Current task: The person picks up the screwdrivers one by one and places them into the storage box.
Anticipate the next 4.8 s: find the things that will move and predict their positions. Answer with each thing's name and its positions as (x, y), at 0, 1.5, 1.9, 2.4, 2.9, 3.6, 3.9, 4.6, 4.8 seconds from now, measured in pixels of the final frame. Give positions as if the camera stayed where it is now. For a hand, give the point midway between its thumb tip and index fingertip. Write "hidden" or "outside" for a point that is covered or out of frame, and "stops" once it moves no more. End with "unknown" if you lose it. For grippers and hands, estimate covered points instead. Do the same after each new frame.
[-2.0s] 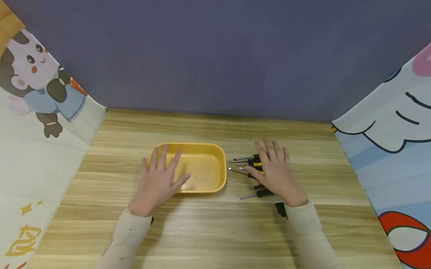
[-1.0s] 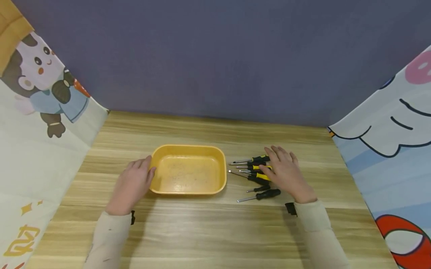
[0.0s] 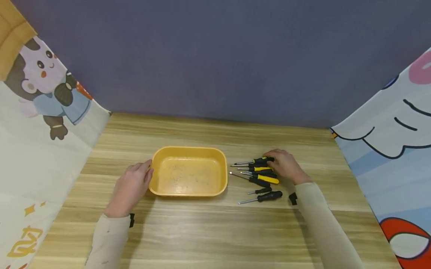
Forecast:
black screwdriver with yellow spots: (255, 161) (241, 148) (215, 146) (188, 158) (184, 163) (186, 166) stops
right hand: (268, 159) (254, 148) (229, 145) (202, 155) (198, 163) (200, 161) (210, 159) (253, 169) (260, 174)

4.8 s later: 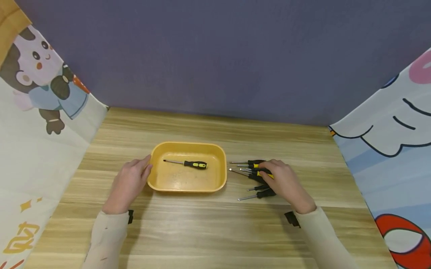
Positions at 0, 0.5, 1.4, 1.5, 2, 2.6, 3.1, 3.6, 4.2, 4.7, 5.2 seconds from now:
large black screwdriver: (259, 195) (259, 195) (259, 195) (259, 195) (258, 195) (251, 178) (218, 158) (186, 149) (181, 158) (182, 159) (184, 156)
right hand: (261, 172) (268, 184) (267, 197) (267, 197) (266, 196) (258, 180) (225, 160) (192, 152) (184, 159) (187, 158) (198, 151)

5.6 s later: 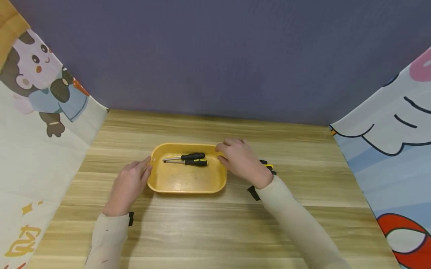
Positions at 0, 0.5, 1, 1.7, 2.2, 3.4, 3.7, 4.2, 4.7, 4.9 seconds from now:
small black screwdriver: (259, 169) (259, 169) (259, 169) (259, 169) (259, 169) (244, 154) (222, 147) (186, 146) (178, 153) (178, 155)
right hand: (218, 156) (248, 168) (269, 174) (269, 169) (268, 169) (253, 156) (231, 148) (193, 146) (186, 152) (185, 155)

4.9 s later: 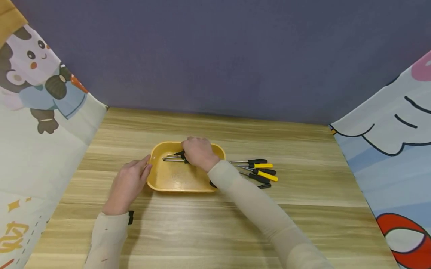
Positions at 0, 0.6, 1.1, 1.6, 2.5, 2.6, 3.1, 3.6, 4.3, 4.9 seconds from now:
yellow-handled screwdriver: (256, 166) (256, 166) (256, 166) (256, 166) (256, 166) (256, 166) (255, 165) (255, 164) (256, 164) (247, 156)
right hand: (185, 153) (188, 151) (198, 149) (230, 153) (269, 163) (269, 163) (269, 166) (267, 166) (268, 166) (260, 159)

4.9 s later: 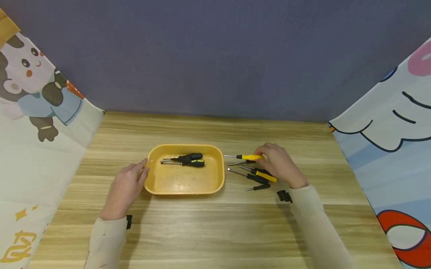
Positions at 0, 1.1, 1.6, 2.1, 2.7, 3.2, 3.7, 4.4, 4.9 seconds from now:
yellow-handled screwdriver: (244, 157) (208, 142) (177, 149) (176, 157) (175, 159) stops
right hand: (257, 160) (221, 140) (187, 147) (187, 156) (189, 155) (205, 152) (234, 158) (263, 174) (271, 178)

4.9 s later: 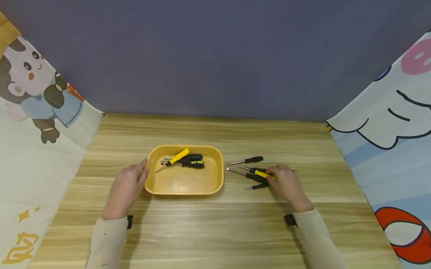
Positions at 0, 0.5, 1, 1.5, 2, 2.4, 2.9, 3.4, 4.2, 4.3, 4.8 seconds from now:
yellow-handled screwdriver: (257, 173) (257, 173) (256, 173) (255, 171) (242, 161) (209, 150) (178, 151) (173, 158) (176, 191) stops
right hand: (270, 177) (271, 178) (270, 178) (268, 175) (254, 164) (224, 151) (191, 151) (186, 157) (186, 159) (189, 159) (202, 158)

